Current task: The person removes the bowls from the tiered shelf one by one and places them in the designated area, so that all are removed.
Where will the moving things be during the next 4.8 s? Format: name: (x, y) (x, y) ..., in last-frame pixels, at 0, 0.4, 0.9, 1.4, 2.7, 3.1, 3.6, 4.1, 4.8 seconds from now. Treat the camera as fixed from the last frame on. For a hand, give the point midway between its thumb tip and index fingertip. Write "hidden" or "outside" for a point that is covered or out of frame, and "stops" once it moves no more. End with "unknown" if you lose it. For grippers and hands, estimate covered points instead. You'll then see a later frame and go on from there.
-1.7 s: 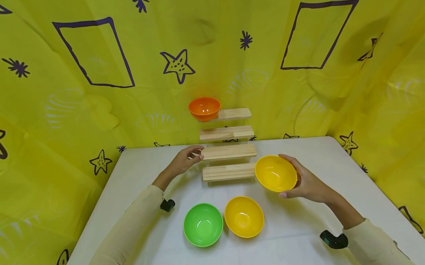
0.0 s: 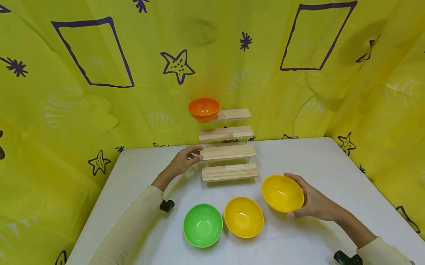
yellow plastic bowl: (283, 194) (284, 201) (284, 206) (283, 209) stops
right hand: (290, 193) (291, 200) (290, 205) (289, 208) (291, 209) (292, 207) (300, 193) (291, 169) (258, 137)

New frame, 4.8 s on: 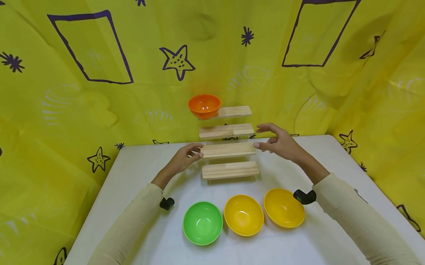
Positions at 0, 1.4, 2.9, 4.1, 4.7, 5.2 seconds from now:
orange plastic bowl: (205, 106) (205, 106) (205, 106) (213, 107) (222, 108) (227, 111)
right hand: (259, 135) (216, 102) (210, 103) (220, 105) (229, 107) (235, 109)

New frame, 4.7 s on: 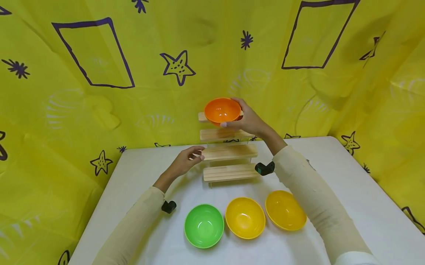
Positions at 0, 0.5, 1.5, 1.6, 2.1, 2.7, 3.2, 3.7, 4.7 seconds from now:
orange plastic bowl: (222, 111) (227, 114) (232, 127) (234, 129) (242, 137) (251, 147) (261, 151) (274, 155) (293, 168)
right hand: (230, 110) (235, 112) (239, 126) (241, 128) (249, 137) (260, 145) (269, 150) (281, 155) (301, 168)

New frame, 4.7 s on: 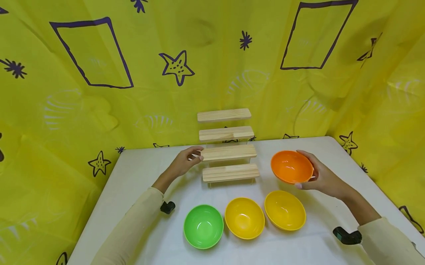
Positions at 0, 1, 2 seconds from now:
orange plastic bowl: (292, 168) (314, 188) (319, 199)
right hand: (300, 168) (323, 188) (328, 200)

